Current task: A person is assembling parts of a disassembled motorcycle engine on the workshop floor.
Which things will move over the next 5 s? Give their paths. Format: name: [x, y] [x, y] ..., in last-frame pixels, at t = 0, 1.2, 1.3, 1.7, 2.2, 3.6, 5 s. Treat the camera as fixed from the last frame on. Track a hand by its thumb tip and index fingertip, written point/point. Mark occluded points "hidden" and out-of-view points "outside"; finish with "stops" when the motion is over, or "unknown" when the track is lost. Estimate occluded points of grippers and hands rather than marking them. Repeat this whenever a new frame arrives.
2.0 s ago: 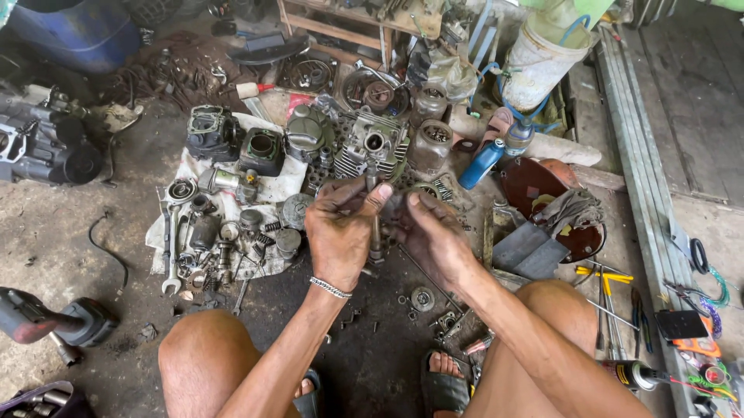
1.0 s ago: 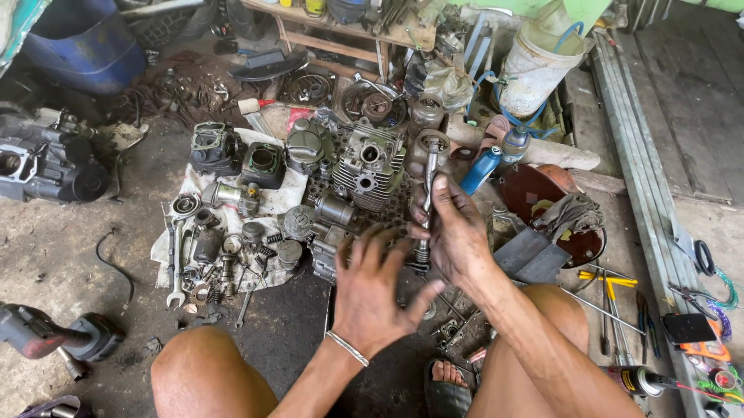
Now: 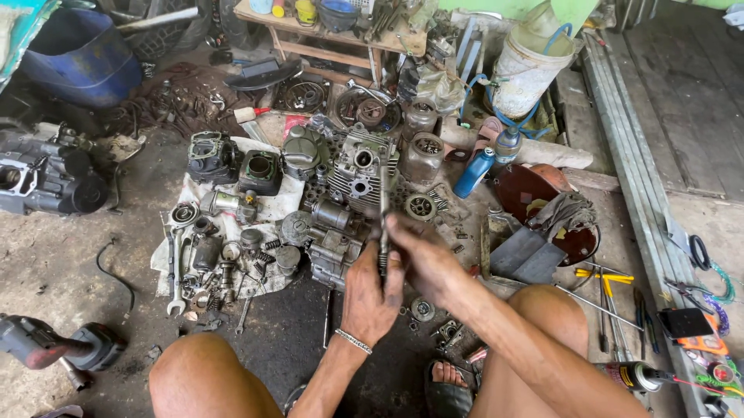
metal gear shift shaft with spring: [384, 221] [379, 248] [375, 236] [379, 260] [366, 260] [371, 266] [369, 260]
small piece of gray sandpaper: [386, 228] [394, 213] [379, 245] [388, 220] [369, 259] [396, 224] [374, 262]
left hand: [399, 256]/[398, 263] [370, 285]/[379, 305] [364, 283]/[372, 302] [368, 298]/[377, 316] [349, 290]/[364, 313] [343, 290]/[370, 320] [343, 286]/[351, 314]
right hand: [393, 219]/[377, 226] [391, 205]/[375, 211] [375, 256]/[365, 248] [391, 218]/[379, 231] [362, 264]/[364, 264] [396, 234]/[395, 225] [369, 275]/[371, 265]

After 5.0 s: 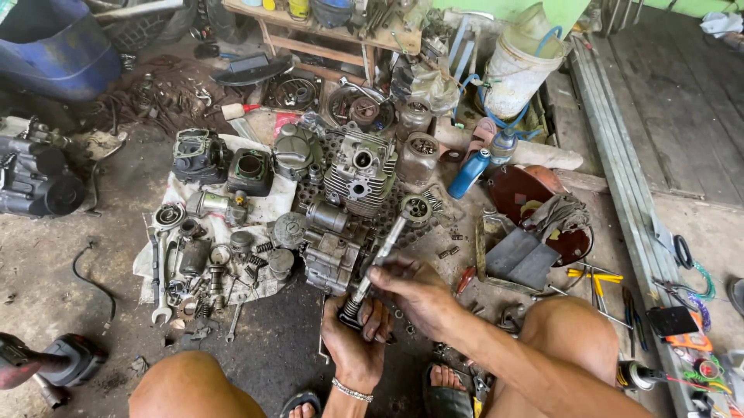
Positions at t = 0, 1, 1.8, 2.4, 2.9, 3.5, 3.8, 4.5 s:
metal gear shift shaft with spring: [375, 265] [379, 269] [370, 284] [367, 310] [378, 301] [385, 324] stops
small piece of gray sandpaper: [381, 267] [390, 270] [373, 275] [387, 278] [399, 282] [397, 313] [410, 307] [392, 322]
left hand: [348, 293]/[357, 323] [369, 314]/[364, 300] [335, 310]/[368, 338] [344, 314]/[364, 327] [338, 312]/[346, 350] [348, 333]/[373, 341] [345, 325]/[364, 341] [337, 322]/[365, 333]
right hand: [377, 282]/[378, 271] [384, 279]/[380, 272] [376, 295]/[372, 279] [372, 314]/[363, 312] [391, 301]/[392, 290] [394, 333]/[394, 322] [399, 329]/[398, 316] [379, 348]/[378, 332]

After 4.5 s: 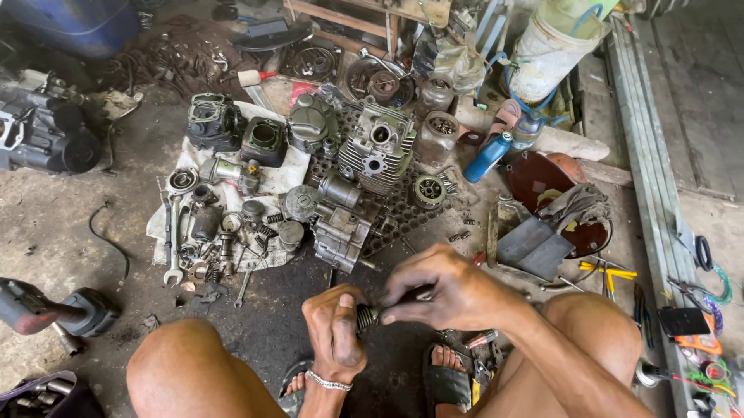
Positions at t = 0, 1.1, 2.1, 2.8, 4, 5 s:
metal gear shift shaft with spring: [393, 307] [385, 304] [384, 300] [381, 288] [384, 304] [385, 301]
small piece of gray sandpaper: [401, 301] [426, 291] [406, 293] [430, 278] [396, 294] [431, 284]
left hand: [345, 296]/[372, 309] [310, 294]/[332, 316] [317, 296]/[336, 309] [311, 289]/[328, 293] [336, 293]/[359, 305] [334, 308]/[336, 294]
right hand: [386, 326]/[386, 309] [426, 310]/[422, 299] [396, 318]/[399, 301] [423, 297]/[425, 282] [396, 318]/[391, 308] [430, 308]/[425, 295]

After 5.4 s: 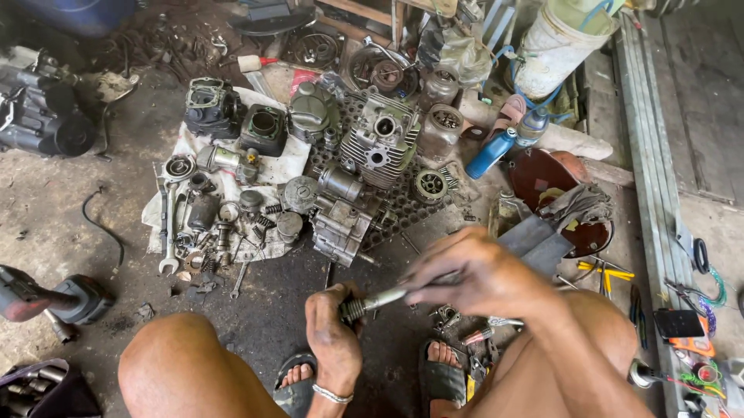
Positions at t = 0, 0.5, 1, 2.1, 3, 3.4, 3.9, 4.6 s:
metal gear shift shaft with spring: [393, 295] [398, 304] [381, 300] [381, 241] [412, 256] [405, 244] [407, 260] [397, 255]
small piece of gray sandpaper: [418, 286] [438, 288] hidden [416, 224] [429, 211] [416, 235] [426, 209] [399, 243]
left hand: [334, 300]/[352, 297] [323, 300]/[341, 316] [346, 298]/[353, 291] [352, 274]/[372, 294] [393, 282]/[421, 305] [393, 280]/[410, 308] [390, 283]/[405, 318] [375, 278]/[397, 315]
right hand: [409, 307]/[406, 296] [441, 312]/[434, 299] [389, 318]/[387, 310] [425, 220]/[422, 197] [441, 222]/[437, 205] [418, 249]/[410, 240] [430, 222]/[428, 198] [402, 247]/[392, 249]

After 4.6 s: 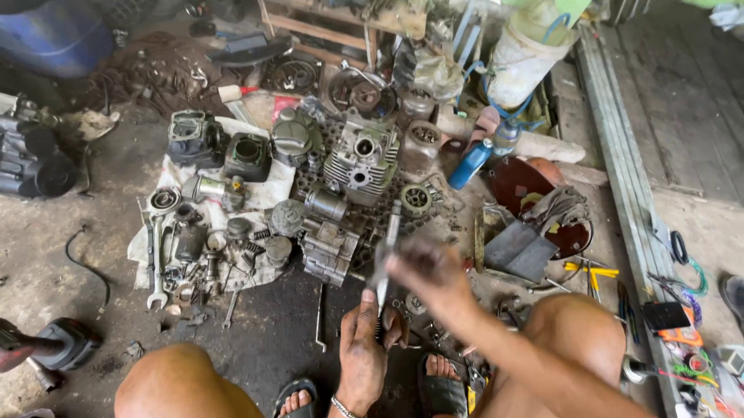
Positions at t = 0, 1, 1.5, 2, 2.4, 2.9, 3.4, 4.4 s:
metal gear shift shaft with spring: [386, 269] [383, 266] [391, 281] [401, 277] [401, 275] [399, 278] [397, 275] [391, 285]
small piece of gray sandpaper: [386, 258] [380, 264] [400, 240] [412, 223] [395, 267] [406, 236] [409, 221] [387, 271]
left hand: [366, 293]/[390, 328] [368, 289]/[383, 321] [392, 306]/[392, 323] [400, 308]/[392, 326] [399, 307]/[395, 319] [398, 309]/[391, 325] [397, 308]/[388, 325] [391, 309]/[386, 312]
right hand: [389, 262]/[380, 264] [380, 275]/[379, 274] [394, 240]/[405, 270] [411, 227]/[426, 237] [395, 260]/[399, 270] [405, 235]/[413, 244] [411, 217]/[423, 219] [389, 261]/[405, 272]

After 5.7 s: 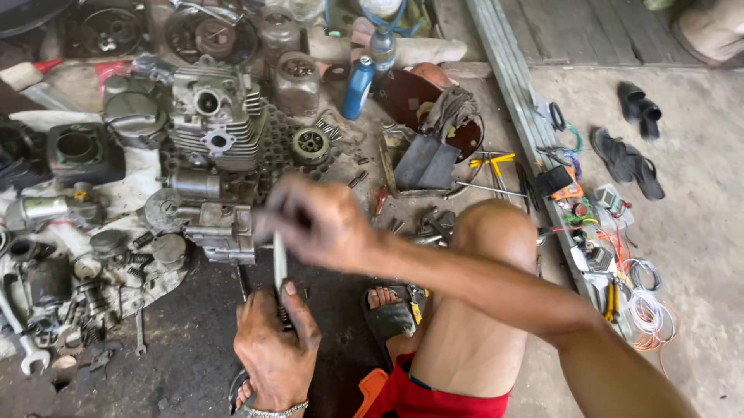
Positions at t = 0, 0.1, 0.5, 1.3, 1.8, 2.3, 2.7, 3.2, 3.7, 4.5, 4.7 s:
metal gear shift shaft with spring: [280, 261] [272, 262] [261, 259] [263, 259] [279, 246] [412, 224] [463, 240] [477, 239] [448, 242] [400, 268] [386, 268]
small piece of gray sandpaper: [267, 221] [255, 264] [248, 205] [254, 203] [268, 247] [400, 248] [475, 209] [488, 205] [472, 198] [410, 243] [397, 223]
left hand: [290, 289]/[289, 309] [283, 294]/[280, 292] [275, 293]/[274, 315] [275, 289]/[273, 309] [288, 282]/[292, 300] [399, 267]/[404, 302] [444, 264]/[451, 292] [461, 264]/[462, 291] [416, 267]/[424, 296] [380, 291]/[384, 323] [367, 294]/[375, 330]
right hand: [261, 211]/[271, 217] [253, 267]/[268, 262] [241, 206]/[257, 194] [251, 195]/[258, 194] [261, 241]/[278, 240] [399, 246]/[413, 239] [474, 207]/[488, 205] [493, 201]/[506, 203] [477, 204]/[493, 205] [414, 240]/[419, 245] [400, 216]/[410, 219]

